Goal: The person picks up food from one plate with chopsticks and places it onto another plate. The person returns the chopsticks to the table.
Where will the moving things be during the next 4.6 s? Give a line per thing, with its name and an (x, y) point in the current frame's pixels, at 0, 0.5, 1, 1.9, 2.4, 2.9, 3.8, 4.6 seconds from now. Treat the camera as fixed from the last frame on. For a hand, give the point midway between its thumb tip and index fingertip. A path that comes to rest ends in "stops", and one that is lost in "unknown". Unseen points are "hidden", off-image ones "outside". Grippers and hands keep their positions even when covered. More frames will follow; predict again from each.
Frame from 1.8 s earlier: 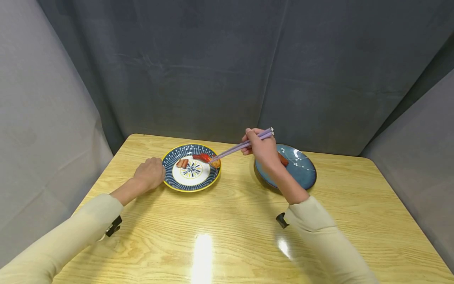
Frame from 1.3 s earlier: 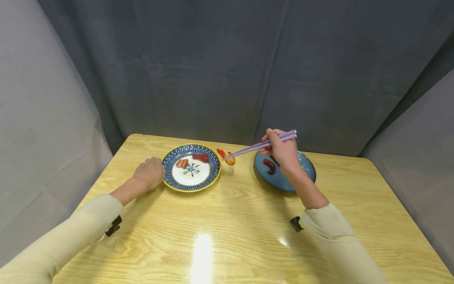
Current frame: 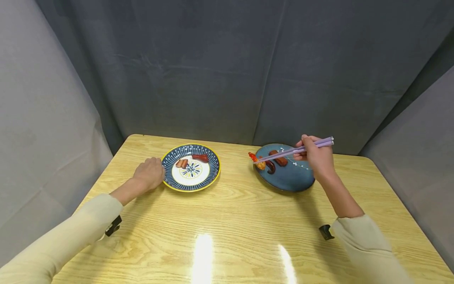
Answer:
purple chopsticks: (295, 151) (304, 155) (309, 156) (314, 162) (314, 163) (315, 162) (308, 157) (288, 150)
red and orange shrimp: (258, 163) (268, 165) (273, 168) (279, 176) stops
right hand: (304, 141) (314, 144) (318, 145) (323, 151) (324, 151) (325, 150) (316, 145) (298, 138)

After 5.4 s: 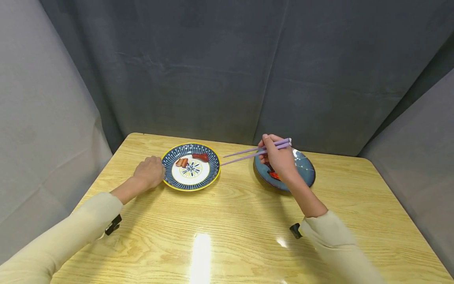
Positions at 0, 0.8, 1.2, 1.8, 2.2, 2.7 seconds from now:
purple chopsticks: (256, 152) (235, 152) (227, 152) (224, 151) (223, 150) (220, 149)
right hand: (267, 141) (245, 142) (239, 142) (234, 142) (231, 143) (229, 141)

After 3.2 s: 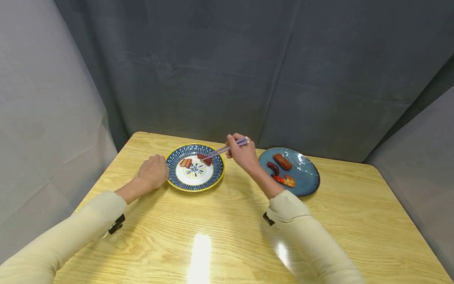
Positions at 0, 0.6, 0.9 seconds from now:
purple chopsticks: (224, 150) (230, 149) (235, 149)
right hand: (234, 141) (242, 139) (248, 138)

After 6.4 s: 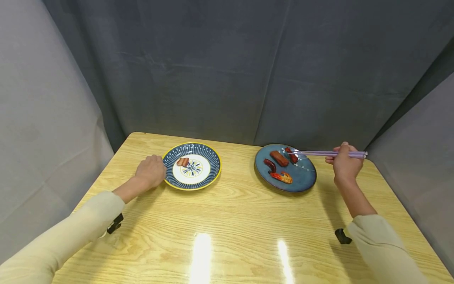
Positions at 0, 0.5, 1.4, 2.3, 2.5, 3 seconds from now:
purple chopsticks: (327, 154) (321, 154) (319, 154) (294, 146) (284, 147) (265, 148)
right hand: (343, 145) (336, 145) (333, 145) (304, 138) (296, 136) (276, 138)

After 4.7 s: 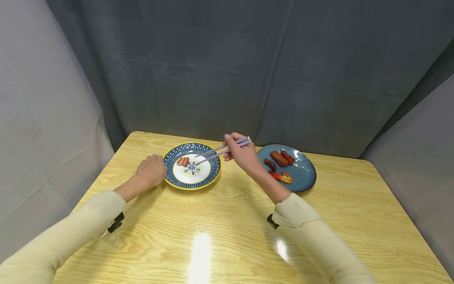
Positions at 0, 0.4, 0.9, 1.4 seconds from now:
purple chopsticks: (221, 151) (215, 149) (209, 152) (208, 151)
right hand: (231, 141) (223, 141) (216, 142) (215, 142)

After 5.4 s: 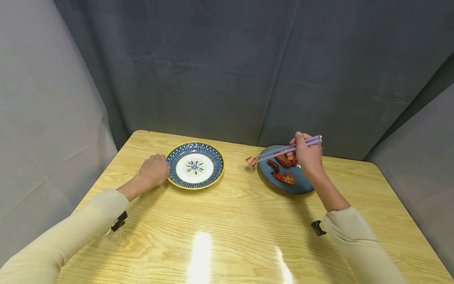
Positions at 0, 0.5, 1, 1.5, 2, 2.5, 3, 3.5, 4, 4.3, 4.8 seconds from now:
purple chopsticks: (286, 150) (295, 153) (305, 152) (313, 155) (324, 158) (331, 161) (334, 163) (335, 164) (338, 164) (333, 162) (307, 164)
striped pork belly piece: (252, 161) (260, 163) (269, 163) (276, 165) (286, 168) (292, 170) (296, 172) stops
right hand: (299, 137) (308, 140) (318, 140) (326, 143) (337, 147) (343, 149) (345, 151) (347, 154) (348, 153) (344, 151) (316, 154)

